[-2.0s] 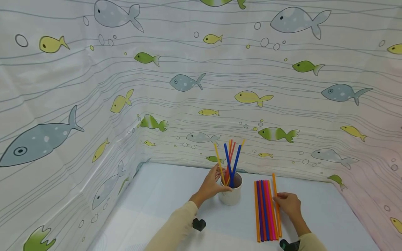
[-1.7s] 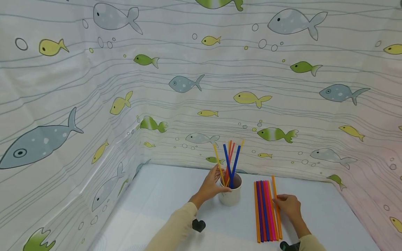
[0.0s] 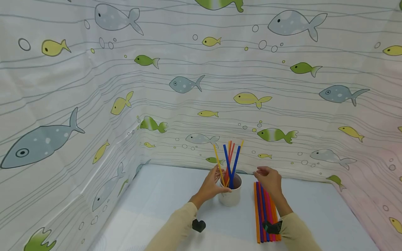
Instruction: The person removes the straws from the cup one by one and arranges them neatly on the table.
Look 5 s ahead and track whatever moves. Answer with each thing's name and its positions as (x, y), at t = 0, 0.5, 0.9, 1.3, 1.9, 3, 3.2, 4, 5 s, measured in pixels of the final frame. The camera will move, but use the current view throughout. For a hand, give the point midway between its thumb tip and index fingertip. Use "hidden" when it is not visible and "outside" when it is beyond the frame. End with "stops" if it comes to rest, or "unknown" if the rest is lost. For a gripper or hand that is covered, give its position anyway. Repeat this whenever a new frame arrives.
thick blue straw: (235, 166) (235, 166) (234, 166) (235, 166) (237, 162) (270, 156) (273, 167) (279, 196) (278, 206)
right hand: (253, 171) (234, 166) (230, 169) (230, 170) (233, 162) (268, 151) (272, 161) (276, 188) (275, 200)

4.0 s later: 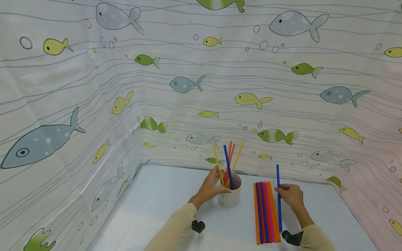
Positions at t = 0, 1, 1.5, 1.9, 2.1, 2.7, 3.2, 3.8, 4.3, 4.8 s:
thick blue straw: (279, 197) (278, 207) stops
right hand: (276, 189) (275, 200) (274, 202) (275, 203) (275, 202) (264, 180) (244, 167) (228, 168) (226, 171) (224, 172)

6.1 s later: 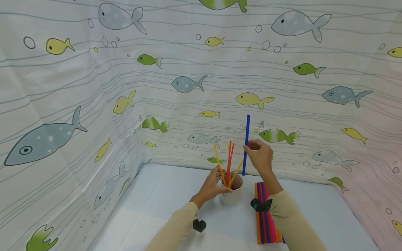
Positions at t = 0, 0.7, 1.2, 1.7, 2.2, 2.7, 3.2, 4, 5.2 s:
thick blue straw: (246, 145) (270, 157) (277, 179) (281, 194) (281, 204) (283, 210) (281, 211) (279, 196) (279, 196)
right hand: (243, 145) (267, 157) (275, 173) (278, 188) (278, 199) (279, 204) (279, 205) (244, 186) (227, 179)

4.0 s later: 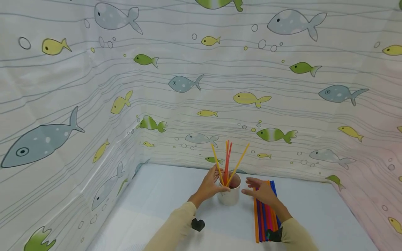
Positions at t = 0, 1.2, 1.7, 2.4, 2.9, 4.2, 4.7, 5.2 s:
thin yellow straw: (218, 165) (218, 165) (218, 165) (218, 165) (218, 165) (219, 164) (218, 162) (216, 155)
left hand: (221, 176) (221, 176) (220, 173) (214, 166) (214, 167) (217, 167) (216, 164) (213, 154)
right hand: (242, 185) (225, 178) stops

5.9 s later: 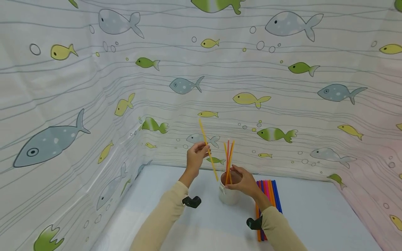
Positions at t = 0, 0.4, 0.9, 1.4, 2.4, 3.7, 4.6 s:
thin yellow straw: (209, 149) (204, 163) (204, 181) (202, 192) (200, 199) (204, 204) (204, 203)
left hand: (205, 146) (201, 159) (200, 175) (199, 185) (197, 192) (197, 192) (202, 179)

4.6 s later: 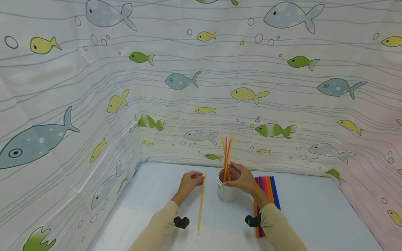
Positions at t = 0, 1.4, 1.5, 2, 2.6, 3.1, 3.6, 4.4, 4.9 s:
thin red-orange straw: (225, 160) (225, 160) (225, 160) (228, 160) (227, 159) (224, 156) (222, 146) (211, 147) (202, 160)
left hand: (200, 177) (220, 161) (221, 161) (223, 162) (223, 162) (222, 158) (220, 148) (208, 142) (199, 155)

